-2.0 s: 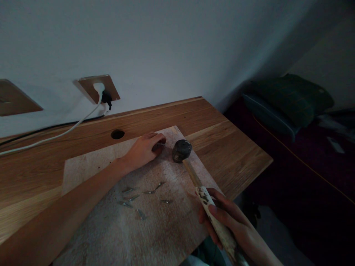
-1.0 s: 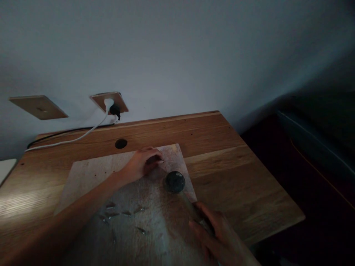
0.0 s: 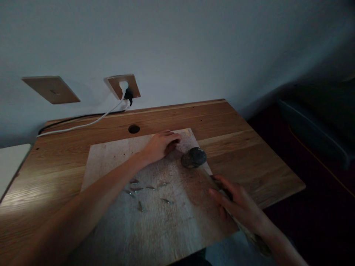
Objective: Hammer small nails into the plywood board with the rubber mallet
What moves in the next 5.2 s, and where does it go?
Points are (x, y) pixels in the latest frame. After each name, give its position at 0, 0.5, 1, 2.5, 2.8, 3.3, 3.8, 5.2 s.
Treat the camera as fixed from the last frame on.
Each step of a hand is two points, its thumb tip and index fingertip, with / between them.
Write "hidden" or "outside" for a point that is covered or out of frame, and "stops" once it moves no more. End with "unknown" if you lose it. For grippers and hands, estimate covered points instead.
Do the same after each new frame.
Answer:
rubber mallet with wooden handle: (194, 158) (194, 157) (195, 159) (194, 154) (195, 153) (193, 152) (191, 150) (181, 126)
left hand: (175, 144)/(178, 146) (176, 144)/(179, 144) (184, 145)/(177, 141) (175, 145)/(182, 144) (175, 144)/(182, 136) (176, 143)/(179, 143) stops
right hand: (207, 189)/(204, 181) (207, 190)/(206, 181) (206, 185)/(206, 183) (207, 186)/(204, 177) (202, 183)/(202, 179) (189, 167)/(191, 167) (188, 168)/(190, 159) (181, 142)/(183, 135)

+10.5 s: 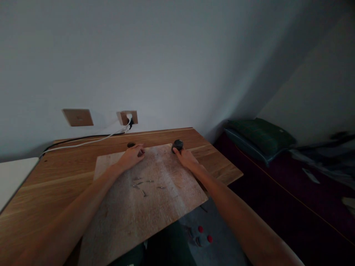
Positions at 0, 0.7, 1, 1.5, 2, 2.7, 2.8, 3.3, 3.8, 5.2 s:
rubber mallet with wooden handle: hidden (175, 146) (175, 146) (174, 146) (174, 146) (170, 142) (166, 142) (159, 145) (167, 148) hidden
small metal nail: (143, 151) (152, 148) (157, 151) (155, 153) stops
left hand: (142, 155)/(143, 154) (151, 149)/(152, 149) (154, 153)/(157, 152) (154, 154)/(156, 153) (153, 155)/(157, 154) (151, 156)/(156, 150) (152, 156)/(156, 149) (151, 155)/(155, 147) (152, 155)/(155, 148) (147, 151)/(149, 150)

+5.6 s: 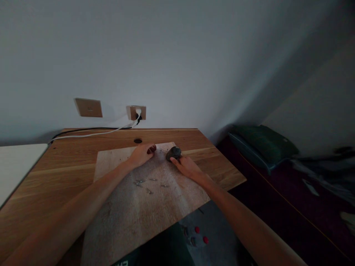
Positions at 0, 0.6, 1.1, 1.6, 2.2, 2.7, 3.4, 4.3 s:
rubber mallet with wooden handle: (174, 154) (174, 154) (174, 154) (173, 154) (173, 153) (173, 153) (173, 154) (159, 143)
right hand: (172, 165)/(173, 160) (171, 164)/(173, 160) (171, 165)/(173, 160) (172, 164)/(173, 160) (172, 165)/(173, 160) (172, 164)/(173, 160) (172, 165)/(173, 160) (156, 153)/(158, 150)

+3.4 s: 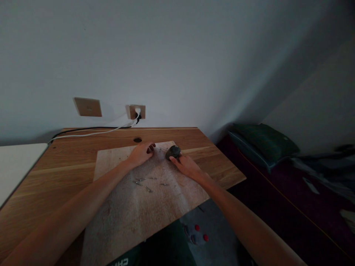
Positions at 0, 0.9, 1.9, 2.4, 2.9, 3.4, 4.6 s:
rubber mallet with wooden handle: (173, 152) (159, 142) (159, 143) (159, 145) (160, 145) (168, 154) (169, 153)
left hand: (151, 153)/(154, 149) (150, 153)/(153, 148) (150, 153)/(155, 144) (150, 153)/(154, 144) (149, 153)/(155, 144) (153, 157)/(153, 156) (146, 152)/(147, 151)
right hand: (171, 163)/(173, 159) (156, 152)/(158, 148) (156, 155)/(158, 151) (156, 155)/(159, 152) (157, 155)/(159, 152) (165, 164)/(167, 161) (166, 164)/(168, 161)

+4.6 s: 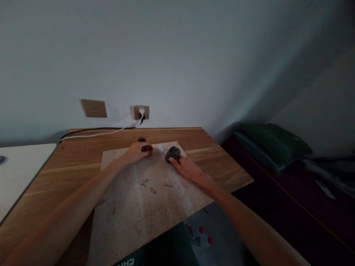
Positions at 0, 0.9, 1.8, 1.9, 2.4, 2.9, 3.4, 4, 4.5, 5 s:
rubber mallet with wooden handle: (173, 154) (163, 149) (153, 144) (155, 144) (166, 154) stops
small metal nail: hidden (147, 181) (147, 181) (147, 181) (147, 181) (144, 167) (141, 154) (144, 153) stops
left hand: (150, 152)/(151, 151) (149, 155)/(152, 149) (149, 154)/(151, 147) (148, 154)/(152, 147) (150, 154)/(150, 150) (147, 185)/(146, 180) (137, 156)/(138, 157) (139, 154)/(142, 157) (140, 155)/(144, 156) (141, 153)/(145, 154)
right hand: (170, 165)/(172, 162) (159, 155)/(164, 157) (149, 152)/(155, 153) (150, 154)/(155, 153) (162, 161)/(167, 162) (165, 165)/(168, 164) stops

